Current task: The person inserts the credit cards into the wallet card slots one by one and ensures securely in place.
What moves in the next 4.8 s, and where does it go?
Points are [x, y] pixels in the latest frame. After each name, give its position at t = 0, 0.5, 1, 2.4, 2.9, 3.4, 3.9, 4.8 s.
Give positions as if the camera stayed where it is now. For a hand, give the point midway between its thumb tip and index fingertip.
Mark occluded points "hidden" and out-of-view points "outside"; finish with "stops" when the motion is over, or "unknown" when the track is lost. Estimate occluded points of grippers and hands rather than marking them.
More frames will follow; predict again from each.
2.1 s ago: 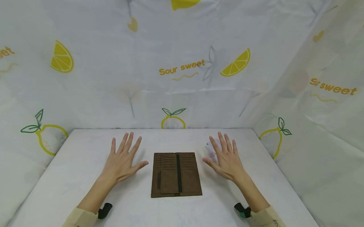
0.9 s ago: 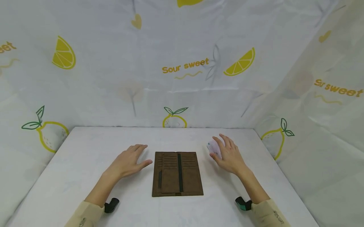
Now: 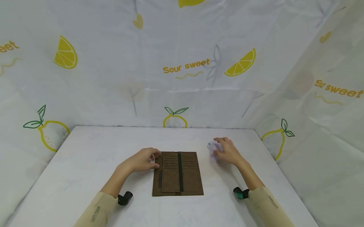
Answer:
pale pink patterned card: [215, 149] [215, 150] [215, 150] [206, 147] [196, 152] [191, 156] [190, 159] [189, 161]
right hand: [219, 146] [218, 148] [218, 148] [212, 139] [205, 145] [200, 151] [198, 153] [198, 157]

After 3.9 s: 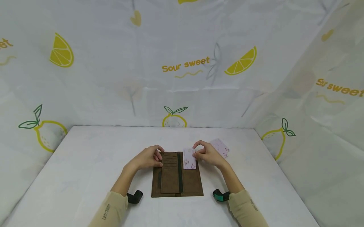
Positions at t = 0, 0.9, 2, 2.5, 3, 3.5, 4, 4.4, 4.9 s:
pale pink patterned card: [189, 159] [189, 161] [189, 165] [189, 166] stops
right hand: [198, 153] [197, 157] [198, 163] [198, 166] [199, 169] [198, 169] [198, 167] [206, 154] [222, 145]

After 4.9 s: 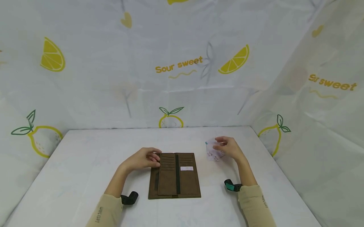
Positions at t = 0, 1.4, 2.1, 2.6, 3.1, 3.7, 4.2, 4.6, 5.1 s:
pale pink patterned card: [215, 149] [214, 148] [214, 148] [214, 148] [214, 148] [212, 150] [208, 148] [197, 148] [185, 151]
right hand: [218, 144] [220, 150] [221, 150] [221, 150] [221, 148] [222, 145] [217, 142] [207, 142] [196, 144]

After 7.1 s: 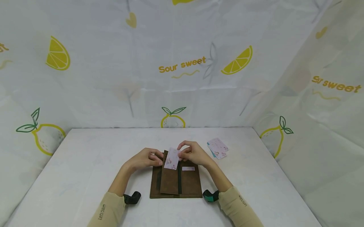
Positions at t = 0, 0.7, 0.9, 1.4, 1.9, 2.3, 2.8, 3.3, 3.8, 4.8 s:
pale pink patterned card: [172, 159] [171, 160] [171, 161] [170, 162] [170, 163] stops
right hand: [183, 153] [181, 156] [181, 156] [179, 159] [179, 161] [179, 164] [178, 166] [178, 166] [186, 155] [219, 141]

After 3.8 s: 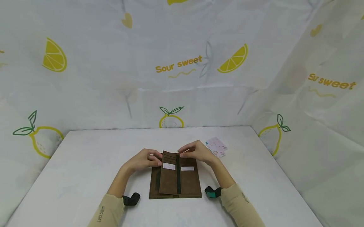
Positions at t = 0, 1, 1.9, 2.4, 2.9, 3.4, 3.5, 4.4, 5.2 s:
pale pink patterned card: [217, 147] [217, 147] [215, 146] [216, 147] [213, 146] [203, 148] [201, 148] [194, 151] [188, 154]
right hand: [184, 154] [217, 140] [217, 146] [218, 143] [214, 139] [204, 140] [202, 141] [196, 145] [191, 148]

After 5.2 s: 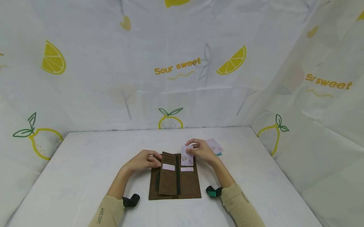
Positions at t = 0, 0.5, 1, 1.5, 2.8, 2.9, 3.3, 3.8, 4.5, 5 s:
pale pink patterned card: [187, 156] [187, 156] [187, 156] [186, 157] [186, 157] [186, 157] [186, 158] [186, 159] [186, 162] [186, 163]
right hand: [190, 149] [189, 150] [189, 151] [190, 152] [189, 152] [189, 152] [189, 153] [189, 156] [189, 160] [189, 162]

